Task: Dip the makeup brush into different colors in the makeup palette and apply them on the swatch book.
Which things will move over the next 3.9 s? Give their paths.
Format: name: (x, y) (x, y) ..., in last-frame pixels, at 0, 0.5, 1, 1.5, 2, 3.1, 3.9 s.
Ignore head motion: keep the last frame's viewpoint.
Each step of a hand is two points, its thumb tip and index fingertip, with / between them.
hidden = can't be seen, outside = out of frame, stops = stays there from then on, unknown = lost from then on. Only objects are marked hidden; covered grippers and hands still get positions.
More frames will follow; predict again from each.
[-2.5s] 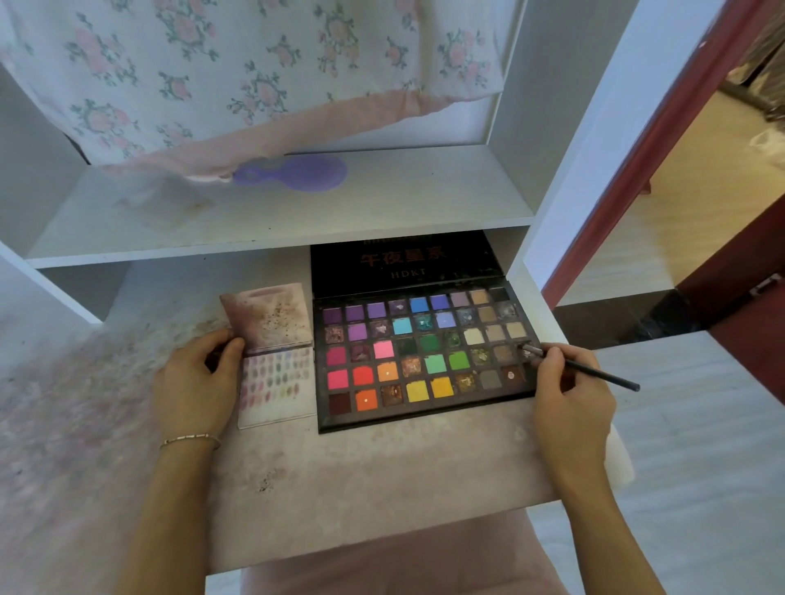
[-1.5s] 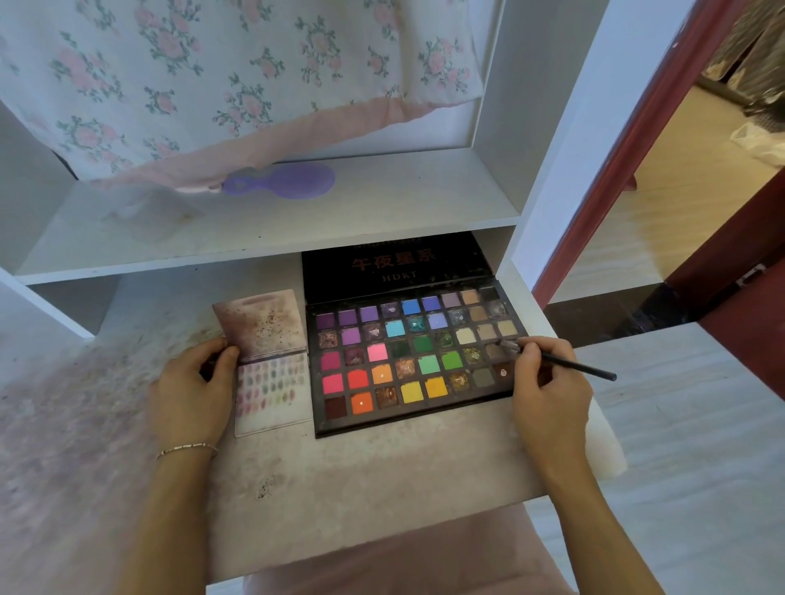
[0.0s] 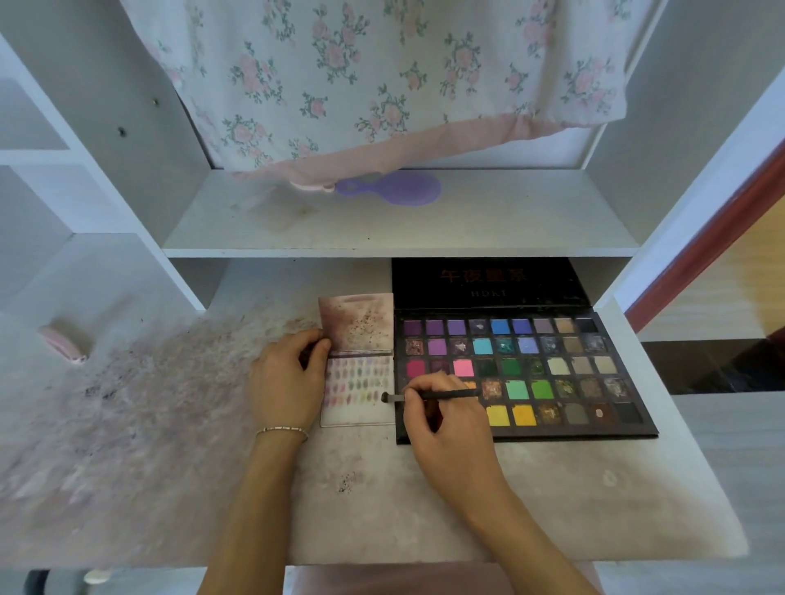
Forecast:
black makeup brush: (430, 395) (440, 392) (528, 415) (512, 409) (477, 414) (387, 402) (374, 405)
left hand: (323, 337)/(324, 329) (322, 337)/(323, 329) (322, 337)/(323, 330) (314, 338)/(317, 331) (318, 339)/(321, 330) (314, 423)/(319, 368) (313, 417)/(325, 372)
right hand: (403, 387)/(399, 390) (410, 384)/(399, 381) (497, 407)/(491, 417) (479, 401)/(466, 408) (443, 410)/(433, 418) (359, 399)/(353, 408) (350, 402)/(344, 412)

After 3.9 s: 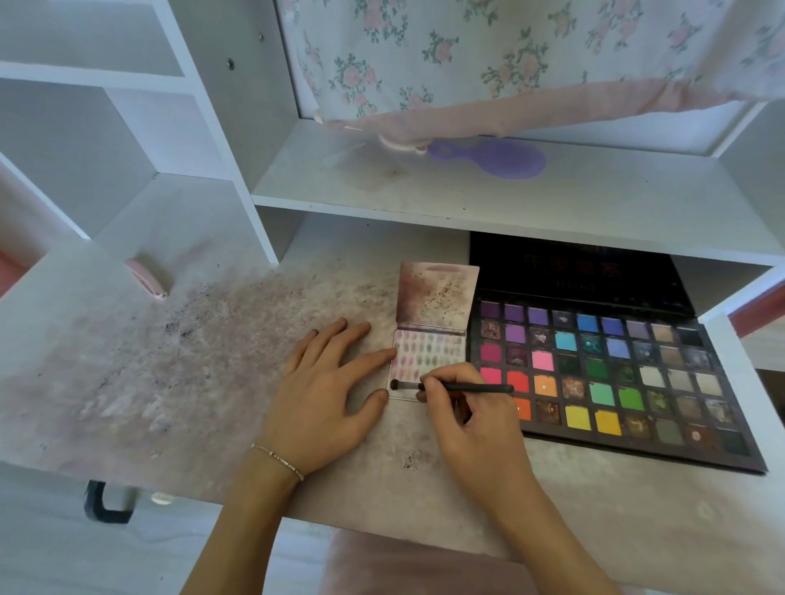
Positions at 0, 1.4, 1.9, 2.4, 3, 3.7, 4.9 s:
black makeup brush: (451, 386) (623, 440) (599, 436) (605, 431) (534, 410) (465, 381) (462, 380)
right hand: (427, 380)/(418, 388) (572, 413)/(560, 412) (551, 413)/(544, 426) (551, 406)/(548, 420) (488, 401)/(492, 403) (437, 370)/(435, 382) (435, 372)/(433, 385)

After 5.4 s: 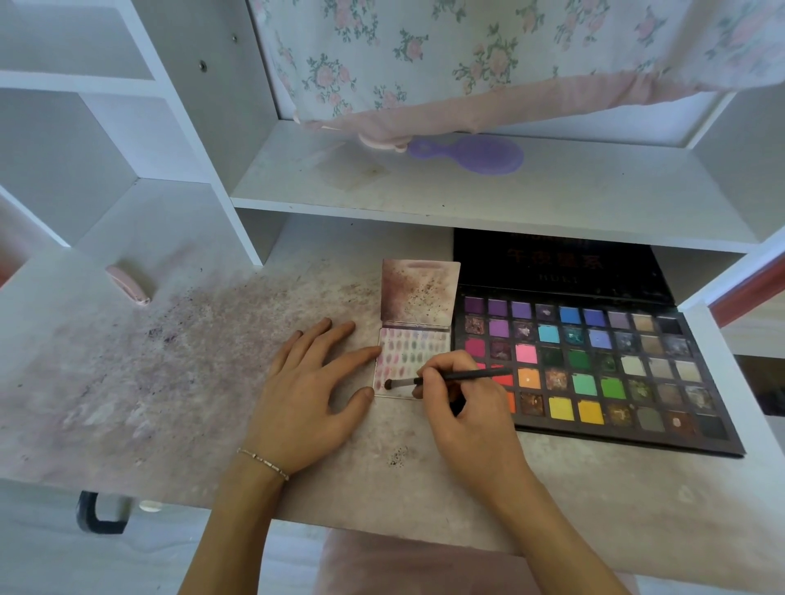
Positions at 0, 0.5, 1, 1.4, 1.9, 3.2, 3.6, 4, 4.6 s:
black makeup brush: (448, 377) (546, 393) (634, 400) (614, 398) (621, 401) (451, 376) stops
right hand: (419, 370)/(417, 381) (510, 374)/(491, 362) (593, 385)/(570, 403) (567, 383)/(557, 403) (572, 382)/(562, 403) (418, 371)/(416, 381) stops

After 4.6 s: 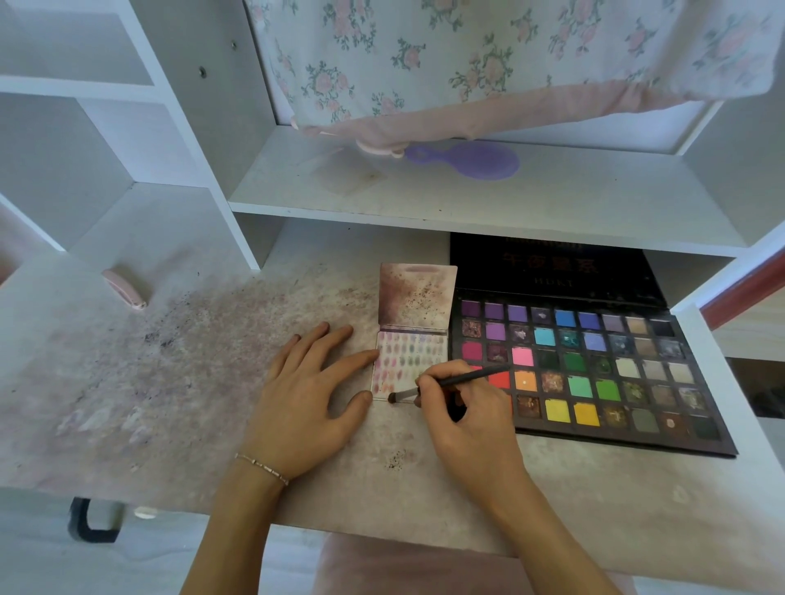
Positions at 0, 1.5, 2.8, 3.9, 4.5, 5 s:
black makeup brush: (449, 382) (636, 430) (456, 389) (457, 389) (603, 423) (692, 429)
left hand: (369, 390)/(378, 344) (373, 394)/(372, 351) (370, 391)/(375, 349) (372, 391)/(375, 347) (387, 398)/(376, 347) (398, 404)/(374, 347)
right hand: (419, 376)/(415, 387) (591, 411)/(589, 421) (427, 382)/(428, 393) (428, 382)/(427, 390) (553, 395)/(553, 383) (635, 413)/(633, 422)

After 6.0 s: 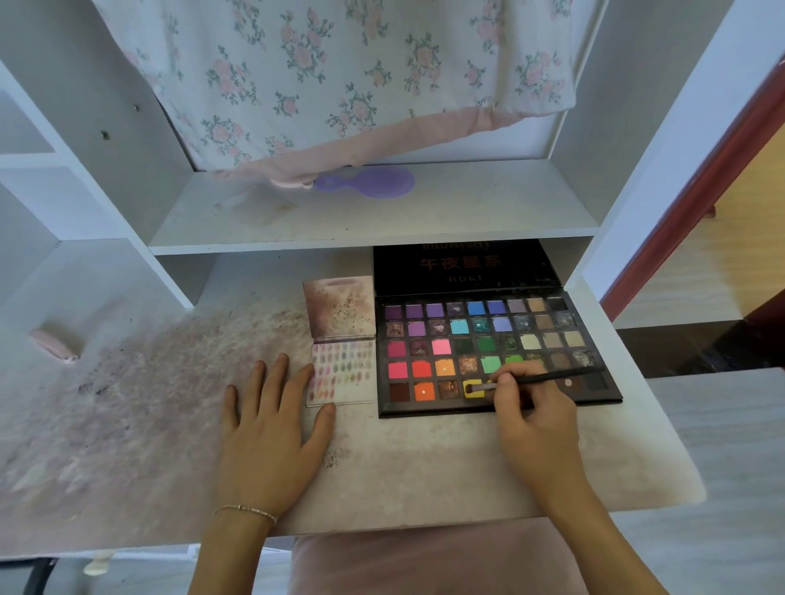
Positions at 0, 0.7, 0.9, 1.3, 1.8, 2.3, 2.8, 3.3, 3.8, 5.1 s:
black makeup brush: (535, 378) (392, 371) (385, 377) (384, 378) (382, 381) (398, 373) (526, 389) (595, 386) (584, 385) (397, 379)
right hand: (495, 375)/(488, 384) (361, 373)/(361, 380) (356, 380)/(355, 383) (356, 379)/(356, 384) (355, 384)/(353, 388) (366, 371)/(359, 370) (483, 375)/(474, 370) (547, 377)/(543, 378) (543, 380)/(535, 385) (370, 379)/(366, 380)

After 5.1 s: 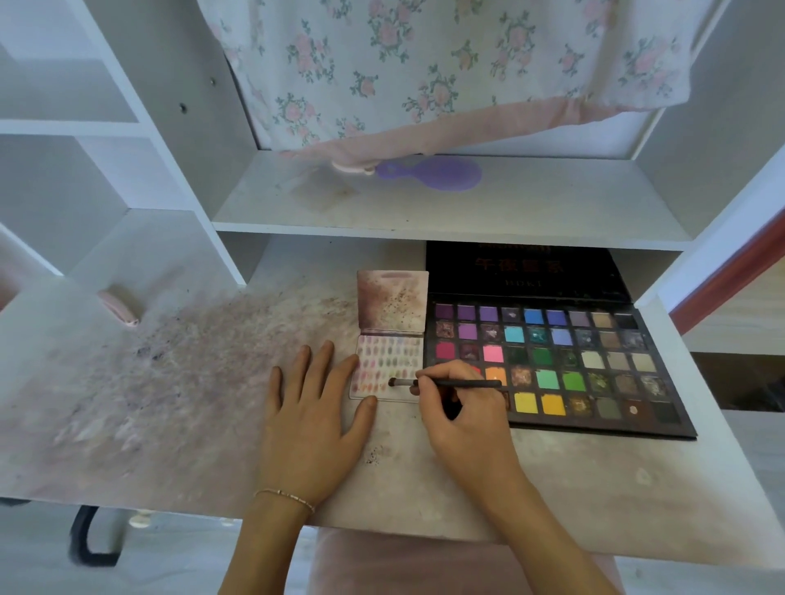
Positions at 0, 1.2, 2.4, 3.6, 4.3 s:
black makeup brush: (445, 383) (452, 383) (719, 447) (546, 403) (453, 380)
left hand: (369, 396)/(354, 351) (370, 394)/(354, 345) (399, 401)/(351, 351) stops
right hand: (417, 379)/(412, 380) (422, 376)/(414, 380) (648, 414)/(656, 408) (496, 401)/(504, 401) (423, 378)/(424, 383)

